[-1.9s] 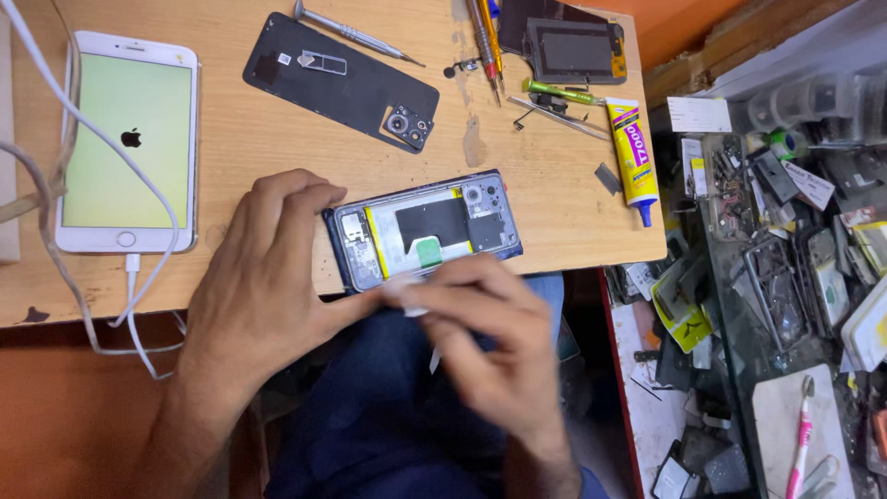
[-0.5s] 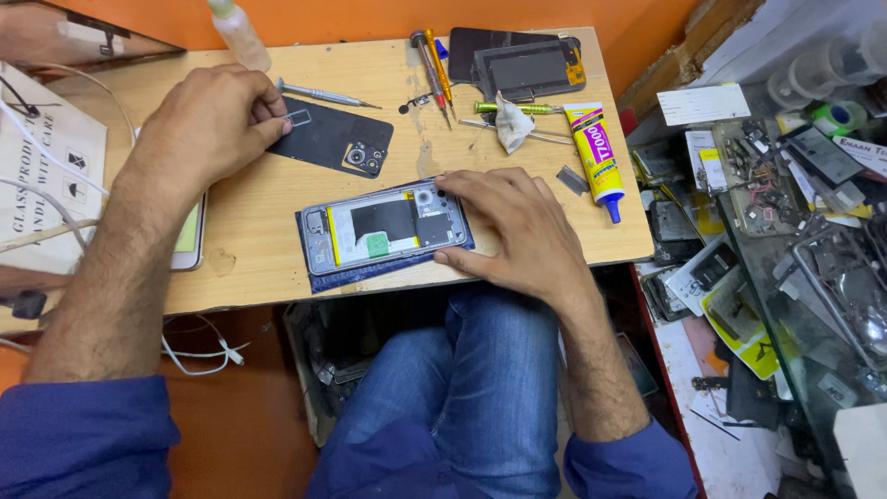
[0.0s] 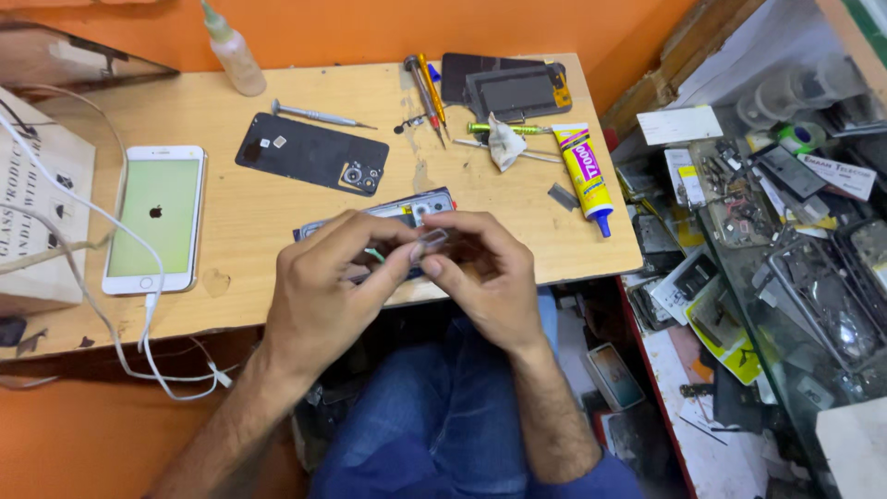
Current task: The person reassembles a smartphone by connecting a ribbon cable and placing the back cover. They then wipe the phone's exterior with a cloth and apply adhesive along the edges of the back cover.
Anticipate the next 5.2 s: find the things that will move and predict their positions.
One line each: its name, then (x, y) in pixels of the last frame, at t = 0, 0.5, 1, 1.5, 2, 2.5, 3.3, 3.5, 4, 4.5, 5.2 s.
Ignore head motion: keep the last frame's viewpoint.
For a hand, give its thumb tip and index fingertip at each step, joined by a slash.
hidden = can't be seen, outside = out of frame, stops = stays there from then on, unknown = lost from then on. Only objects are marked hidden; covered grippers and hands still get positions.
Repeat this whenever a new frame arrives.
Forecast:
SIM card tray: (431, 244) (441, 120) (438, 139) (412, 152) (403, 156) (399, 162) (394, 164) (399, 171) stops
small white SIM card: (279, 141) (308, 144) (341, 148) (379, 151) (388, 155) (394, 154) (394, 163) (399, 170) (399, 170) (394, 170) (392, 167)
left hand: (407, 248)/(399, 230) (280, 130)/(269, 124) (284, 137)/(271, 132) (366, 153)/(362, 140) (374, 154)/(382, 139) (381, 155)/(384, 133) (379, 166)/(379, 159) (381, 175)/(384, 168) (384, 172)/(389, 164) (383, 171)/(383, 155) (384, 167)/(391, 147)
right hand: (431, 264)/(435, 223) (437, 127)/(444, 94) (435, 156)/(443, 114) (418, 165)/(419, 129) (409, 170)/(416, 138) (404, 173)/(407, 145) (400, 177)/(402, 155) (407, 177)/(412, 165) (406, 178)/(410, 162) stops

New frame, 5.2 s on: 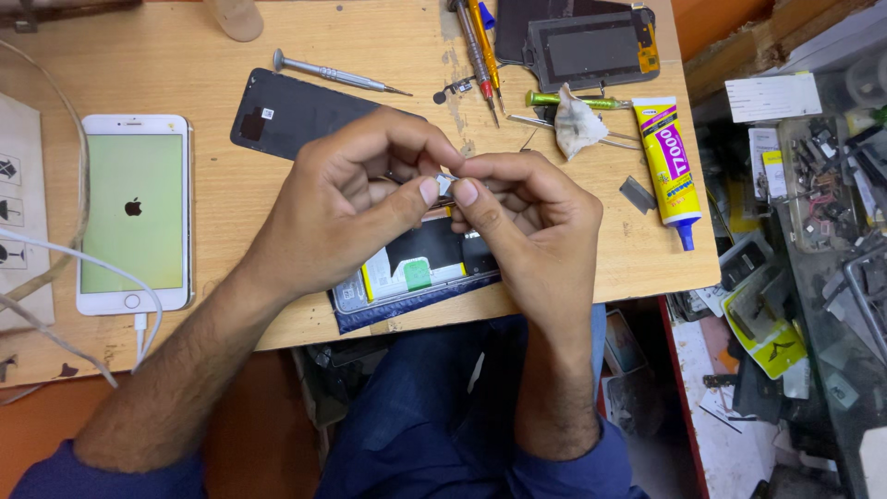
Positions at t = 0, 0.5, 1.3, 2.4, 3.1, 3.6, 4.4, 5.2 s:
OPPO smartphone: (417, 256) (417, 256) (417, 256) (417, 256) (417, 256) (417, 256) (446, 258) (459, 340)
SIM card tray: (446, 190) (451, 183) (457, 171) (435, 162) (431, 167) (463, 179) (639, 163) hidden
small white SIM card: (443, 183) (443, 179) (406, 144) (426, 157) (427, 158) (465, 174) (639, 161) hidden
left hand: (436, 188)/(445, 158) (434, 180)/(457, 157) (393, 141)/(410, 119) (416, 161)/(414, 143) (416, 163)/(407, 157) (439, 190)/(436, 174) (444, 310)/(448, 200) (462, 328)/(430, 365)
right hand: (461, 189)/(463, 166) (470, 184)/(470, 160) (484, 176)/(481, 152) (443, 188)/(456, 158) (438, 188)/(452, 160) (472, 188)/(482, 161) (647, 164)/(658, 151) (564, 322)/(549, 308)

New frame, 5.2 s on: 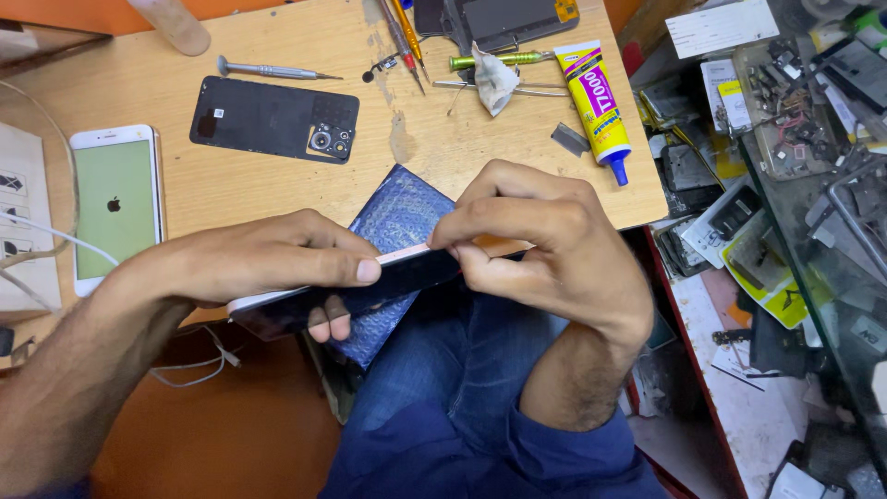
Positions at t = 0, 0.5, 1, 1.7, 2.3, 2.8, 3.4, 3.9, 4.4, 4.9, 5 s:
OPPO smartphone: (371, 284) (369, 295) (355, 298) (333, 291) (292, 133) (417, 86) (355, 274) (344, 212) (337, 213) (307, 210) (307, 210)
camera lens cover: (330, 140) (330, 140) (330, 140) (330, 140) (330, 140) (330, 140) (313, 130) (259, 238) (310, 278) (282, 273) (279, 272)
left hand: (373, 272)/(360, 316) (376, 281)/(346, 328) (374, 276)/(339, 323) (357, 259)/(363, 308) (214, 126)/(323, 130) (298, 116)/(293, 86) (320, 159)/(301, 120) (254, 258)/(250, 224) (316, 295)/(293, 258) (260, 295)/(311, 241) (261, 293)/(301, 235)
right hand: (459, 253)/(437, 239) (459, 270)/(437, 257) (458, 254)/(454, 234) (439, 262)/(455, 234) (424, 157)/(436, 93) (447, 143)/(468, 102) (424, 264)/(409, 250) (394, 237)/(393, 206) (391, 248)/(392, 227) (284, 319)/(267, 233) (286, 312)/(265, 235)

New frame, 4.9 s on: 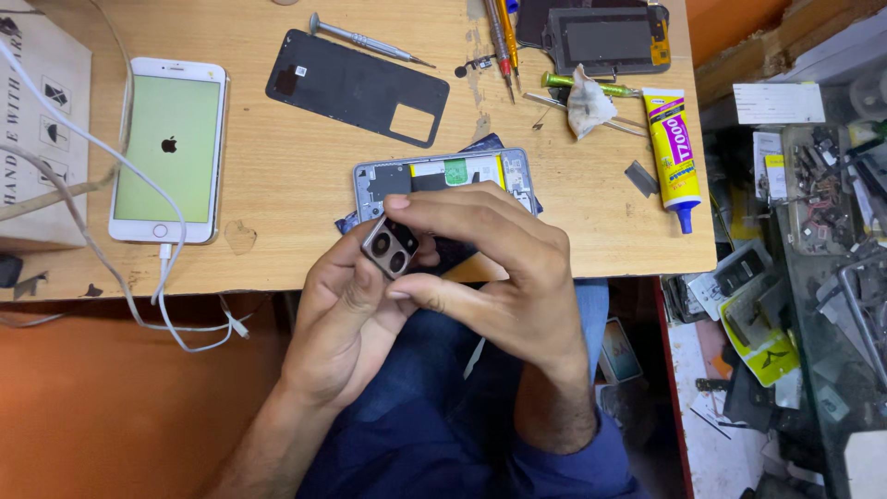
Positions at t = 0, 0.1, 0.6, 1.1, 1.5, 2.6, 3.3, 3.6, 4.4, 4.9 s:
OPPO smartphone: (443, 187) (443, 187) (420, 187) (400, 177) (402, 177) (402, 181) (406, 183) (404, 185) (424, 189) (502, 139)
camera lens cover: (389, 247) (388, 245) (378, 206) (362, 212) (365, 216) (367, 217) (367, 223) (363, 221) (382, 211) hidden
left hand: (361, 265)/(404, 215) (365, 264)/(396, 207) (332, 228)/(320, 179) (346, 234)/(336, 191) (348, 238)/(343, 194) (345, 241)/(340, 198) (349, 240)/(344, 203) (354, 235)/(340, 202) (355, 263)/(293, 148) (368, 244)/(305, 144)
right hand: (389, 296)/(403, 204) (391, 289)/(399, 205) (397, 234)/(384, 201) (389, 241)/(369, 197) (401, 239)/(388, 212) (388, 245)/(379, 221) (390, 243)/(377, 226) (385, 245)/(370, 219) (449, 237)/(435, 144) (587, 145)/(450, 111)

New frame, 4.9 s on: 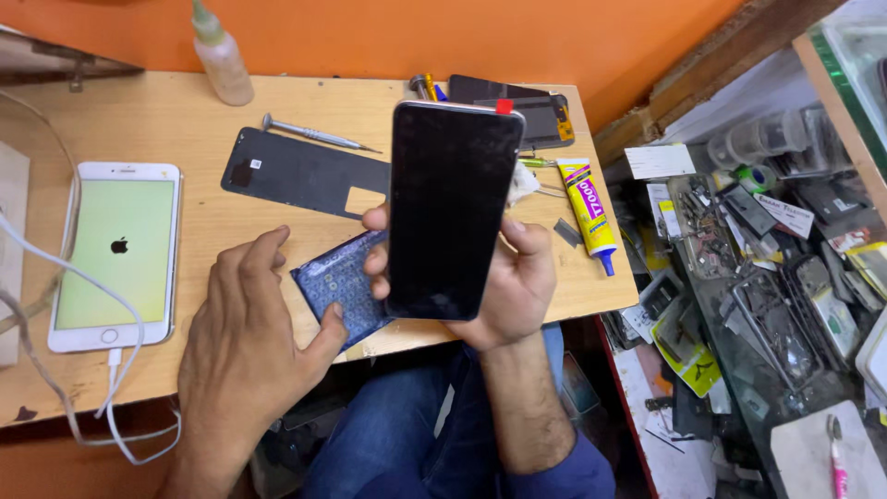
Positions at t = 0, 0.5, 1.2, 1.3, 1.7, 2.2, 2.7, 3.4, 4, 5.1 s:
OPPO smartphone: (448, 212) (455, 210) (459, 204) (460, 202) (454, 206) (447, 204) (446, 198) (439, 212) (442, 219) (403, 265)
blue bubble wrap pouch: (355, 284) (355, 284) (355, 284) (355, 284) (355, 284) (355, 284) (355, 284) (372, 270) (363, 274) (397, 292)
left hand: (336, 309)/(274, 227) (339, 308)/(287, 232) (425, 308)/(419, 297) (410, 351)/(404, 346) (345, 448)/(340, 412) (456, 300)/(430, 267) (434, 283)/(433, 271) (358, 307)/(337, 259) (367, 310)/(352, 265) (358, 326)/(319, 228)
right hand: (514, 214)/(403, 193) (517, 201)/(457, 168) (528, 202)/(471, 169) (531, 201)/(475, 168) (533, 202)/(481, 166) (522, 198)/(474, 169) (515, 194)/(470, 172) (525, 203)/(445, 177) (458, 240)/(430, 209) (419, 277)/(414, 238)

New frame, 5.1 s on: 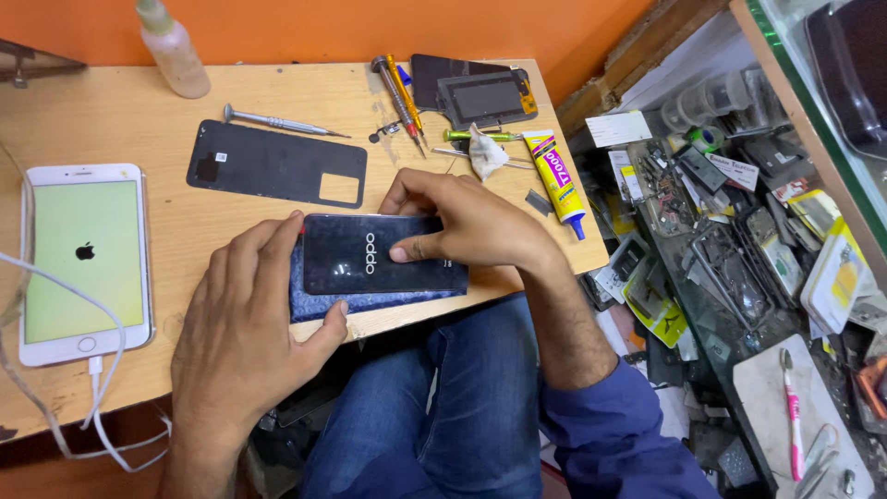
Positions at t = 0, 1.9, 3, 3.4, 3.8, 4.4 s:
white cleaning cloth: (485, 154) (486, 177) (485, 142) (486, 143) (489, 143) (537, 143)
blue bubble wrap pouch: (377, 277) (379, 257) stops
squeeze bottle with green nozzle: (173, 53) hidden (461, 28) (467, 28) (461, 31) (290, 47)
left hand: (338, 311)/(288, 215) (214, 55)/(162, 44) (434, 67)/(435, 47) (429, 65)/(430, 51) (430, 64)/(436, 52) (300, 66)/(267, 29)
right hand: (394, 257)/(386, 220) (494, 161)/(491, 153) (495, 162)/(481, 130) (496, 163)/(482, 129) (500, 163)/(486, 128) (545, 159)/(539, 125)

